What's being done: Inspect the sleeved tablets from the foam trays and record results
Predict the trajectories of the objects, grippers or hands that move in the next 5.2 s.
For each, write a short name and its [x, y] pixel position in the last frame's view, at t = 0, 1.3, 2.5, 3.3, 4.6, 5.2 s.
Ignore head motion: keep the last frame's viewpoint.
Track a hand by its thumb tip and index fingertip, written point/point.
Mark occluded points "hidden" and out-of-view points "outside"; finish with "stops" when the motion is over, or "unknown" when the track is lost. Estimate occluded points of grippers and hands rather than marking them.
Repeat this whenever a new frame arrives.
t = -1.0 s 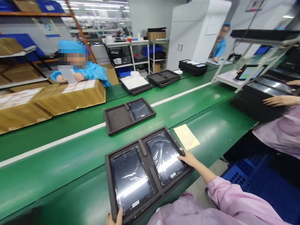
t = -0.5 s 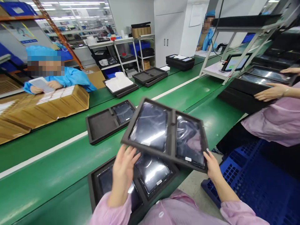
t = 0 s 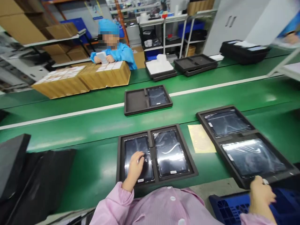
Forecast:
left hand: [143, 158]/[145, 156] [131, 179]/[133, 181] [134, 176]/[136, 171] [154, 151]/[157, 148] [162, 155]/[157, 148] [157, 152]/[162, 146]
right hand: [256, 170]/[266, 165] [155, 165]/[154, 158] [148, 167]/[146, 163] [173, 130]/[172, 130] [173, 159]/[174, 162] [178, 156]/[170, 146]

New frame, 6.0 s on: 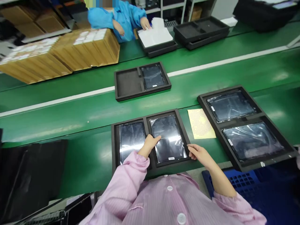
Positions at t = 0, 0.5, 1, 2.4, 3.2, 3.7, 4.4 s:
sleeved gray tablet: [132, 141] [132, 141] hidden [124, 135] [119, 162] stops
sleeved gray tablet: [168, 138] [153, 146] [134, 147] [125, 157] [123, 161] stops
left hand: [160, 138]/[156, 139] [141, 142]/[140, 143] [125, 149]/[122, 145] [107, 145]/[117, 148] [119, 132]/[120, 127] [117, 133]/[119, 127] [116, 140]/[121, 126]
right hand: [188, 147]/[186, 147] [160, 140]/[160, 139] [137, 139]/[141, 144] [131, 164]/[136, 154] [118, 133]/[121, 126] [117, 134]/[120, 127] [118, 141]/[121, 126]

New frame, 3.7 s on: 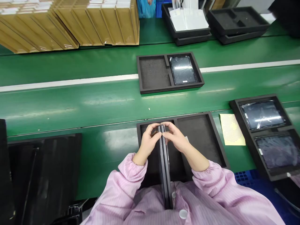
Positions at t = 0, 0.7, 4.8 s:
sleeved gray tablet: [163, 166] [163, 164] outside
left hand: [161, 133]/[160, 126] [164, 142]/[161, 124] outside/[181, 193]
right hand: [162, 135]/[161, 126] [163, 143]/[161, 124] [272, 197]/[233, 170]

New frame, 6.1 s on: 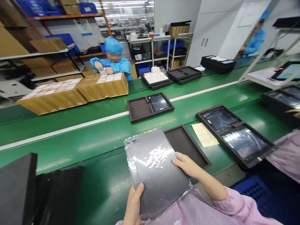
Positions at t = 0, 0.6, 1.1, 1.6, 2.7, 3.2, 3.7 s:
black foam tray: [180, 149] [180, 149] [180, 149] [180, 149] [180, 149] [175, 148] [221, 119]
sleeved gray tablet: [157, 172] [183, 148] [183, 152] [183, 152] [183, 152] [187, 143] [241, 129]
sleeved gray tablet: hidden [132, 174] [147, 164] [159, 156] [153, 168] [151, 159] [193, 108]
left hand: [146, 182]/[145, 180] [130, 191]/[126, 187] [141, 194]/[142, 178] [154, 187]/[154, 181] [150, 178]/[143, 169] unknown
right hand: [171, 162]/[169, 162] [179, 158]/[174, 150] [165, 150]/[173, 156] outside [157, 154]/[153, 149] [195, 148]/[196, 148] [249, 150]/[247, 149]

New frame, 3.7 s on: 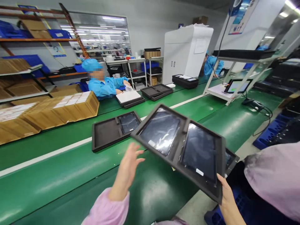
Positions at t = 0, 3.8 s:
black foam tray: [180, 144] [193, 170]
sleeved gray tablet: [201, 152] [204, 192]
sleeved gray tablet: [160, 130] [182, 154]
right hand: [213, 174]/[213, 172] [158, 158]/[158, 162]

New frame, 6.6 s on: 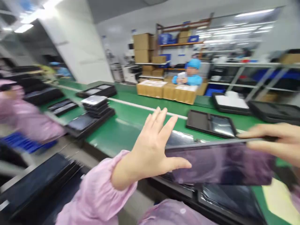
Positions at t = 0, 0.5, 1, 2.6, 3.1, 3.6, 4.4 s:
sleeved gray tablet: hidden [228, 175] [189, 165] [203, 162] [203, 162] [199, 160] [216, 154]
clear plastic film with label: hidden [227, 174] [189, 163] hidden [179, 173] [197, 174] [213, 161]
left hand: [188, 165]/[178, 125] [199, 171]/[195, 166] [174, 160]/[173, 160] unknown

